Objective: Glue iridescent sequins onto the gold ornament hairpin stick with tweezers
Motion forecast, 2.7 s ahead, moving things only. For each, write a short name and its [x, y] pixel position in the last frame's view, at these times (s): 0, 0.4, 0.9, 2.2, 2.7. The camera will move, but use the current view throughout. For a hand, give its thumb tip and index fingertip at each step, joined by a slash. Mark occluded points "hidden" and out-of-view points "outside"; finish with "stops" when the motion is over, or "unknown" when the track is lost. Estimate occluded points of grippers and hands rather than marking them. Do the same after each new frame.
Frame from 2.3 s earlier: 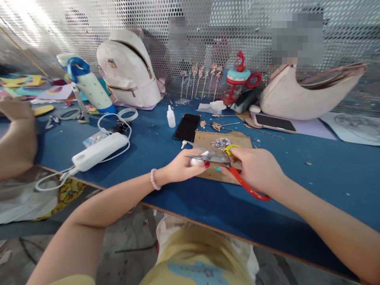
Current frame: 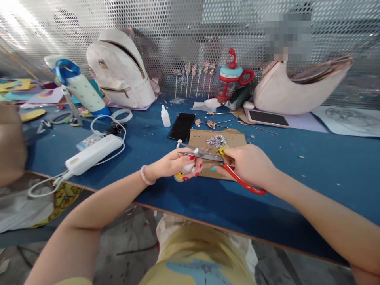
right hand: [211, 166]/[231, 166] [209, 177]/[224, 159] [207, 172]/[223, 162] [210, 163]/[235, 165] [211, 161]/[236, 164]

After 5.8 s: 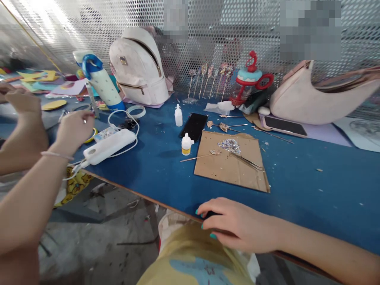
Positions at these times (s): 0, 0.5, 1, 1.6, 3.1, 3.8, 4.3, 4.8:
white glue bottle with yellow label: [186, 146] [188, 144] [236, 167] [243, 168] [252, 149] [253, 151] [247, 134] [235, 145]
white glue nozzle cap: [186, 138] [188, 134] [245, 155] [240, 149] [243, 140] [235, 152] [233, 138] [224, 147]
gold ornament hairpin stick: [205, 155] [205, 155] [208, 154] [212, 153] [219, 163] stops
right hand: [215, 231]/[204, 232] [220, 226]/[209, 228] [234, 173]/[227, 164] [244, 164]/[236, 171] [253, 153]/[248, 152] [250, 153]/[251, 145] [246, 128]/[251, 127] [236, 133]/[244, 146]

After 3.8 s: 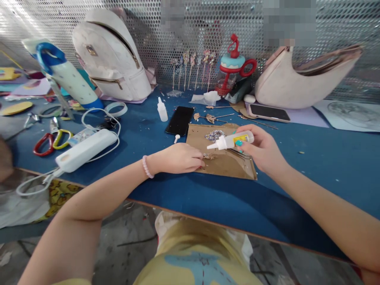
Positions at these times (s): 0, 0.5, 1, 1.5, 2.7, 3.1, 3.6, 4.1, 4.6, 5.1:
white glue bottle with yellow label: [237, 140] [231, 123] [218, 135] [203, 148] [198, 160] [192, 152] [198, 173] [200, 165] [201, 193] [196, 173]
white glue nozzle cap: [220, 143] [218, 129] [207, 138] [191, 144] [187, 146] [200, 146] [214, 171] [213, 160] [224, 194] [212, 166]
left hand: [201, 166]/[201, 166] [197, 152]/[193, 154] [200, 148]/[209, 132] [192, 148]/[204, 141] [197, 171]/[215, 141] [206, 161]/[203, 152] [208, 191]/[206, 181] [210, 173]/[206, 169] [213, 218]/[203, 205] [210, 195]/[199, 186]
right hand: [235, 142]/[236, 134] [230, 116]/[235, 116] [218, 123]/[228, 135] [208, 140]/[203, 150] [202, 163]/[194, 169] [205, 161]/[214, 155] [202, 169]/[224, 176] [197, 162]/[219, 168] [199, 189]/[227, 189] [211, 185]/[208, 163]

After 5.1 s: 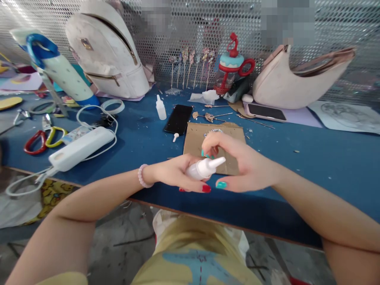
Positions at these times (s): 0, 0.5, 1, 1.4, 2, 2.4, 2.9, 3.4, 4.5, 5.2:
white glue bottle with yellow label: [196, 171] [195, 165] [196, 164] [186, 177] [193, 166] [197, 163] [195, 162] [199, 168] [202, 185] [205, 185]
white glue nozzle cap: [213, 165] [211, 156] [211, 157] [207, 163] [208, 152] [216, 133] [221, 137] [253, 137] [265, 142] [265, 142]
left hand: [210, 193]/[199, 185] [211, 182]/[199, 176] [207, 177]/[206, 170] [195, 167]/[195, 184] [208, 169]/[204, 173] [205, 180]/[204, 172] [205, 179]/[204, 169] [209, 185]/[211, 176] [211, 206]/[209, 191] [214, 202]/[208, 189]
right hand: [211, 184]/[209, 162] [208, 173]/[201, 147] [213, 168]/[206, 157] [213, 169]/[212, 160] [210, 155]/[210, 146] [224, 135]/[224, 125] [232, 135]/[227, 130] [255, 129]/[252, 130] [215, 188]/[209, 189] [223, 191]/[221, 191]

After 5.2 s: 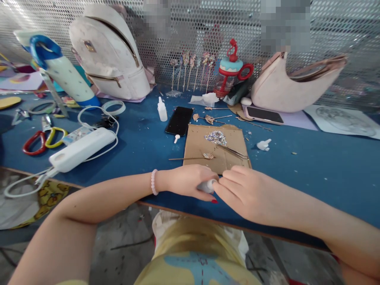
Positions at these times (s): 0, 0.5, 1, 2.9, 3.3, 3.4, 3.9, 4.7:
red and yellow handled scissors: [46, 134] [46, 134] [46, 134] [291, 174] [335, 134] [343, 119] [249, 151] [241, 162]
white glue bottle with yellow label: [207, 186] [206, 187] [207, 186] hidden hidden [216, 185] [203, 160] [202, 159]
left hand: [216, 203]/[210, 190] [215, 198]/[209, 191] [215, 200]/[212, 192] [232, 181]/[236, 162] [240, 180]/[246, 155] [232, 198]/[236, 148] [212, 167]/[210, 164] [208, 166]/[211, 164]
right hand: [225, 191]/[224, 192] [224, 189]/[220, 189] [223, 184]/[217, 183] [233, 189]/[220, 162] [279, 148]/[253, 129] [297, 133]/[267, 119] [244, 165]/[245, 148] [240, 178]/[243, 158]

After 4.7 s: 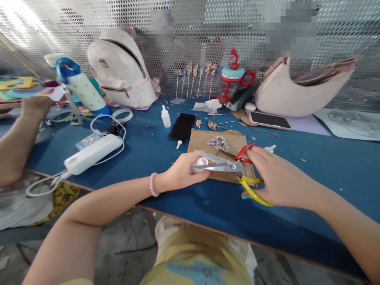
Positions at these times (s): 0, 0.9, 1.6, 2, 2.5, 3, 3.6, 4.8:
red and yellow handled scissors: [240, 169] [238, 169] [239, 169] [238, 171] [235, 176] [237, 176] [235, 159] hidden
white glue bottle with yellow label: [201, 165] [200, 163] [201, 165] [202, 166] [198, 165] [198, 164] [196, 144] [199, 106]
left hand: [207, 172]/[210, 170] [206, 172]/[206, 173] [207, 173]/[206, 173] [208, 174]/[207, 175] [210, 174]/[204, 176] [210, 172]/[208, 175] [206, 152]/[203, 153] [207, 108]/[205, 108]
right hand: [240, 185]/[243, 165] [240, 190]/[241, 163] [241, 191]/[243, 166] [239, 181]/[245, 169] [241, 183]/[243, 177] [244, 184]/[247, 182] [236, 164]/[245, 165] unknown

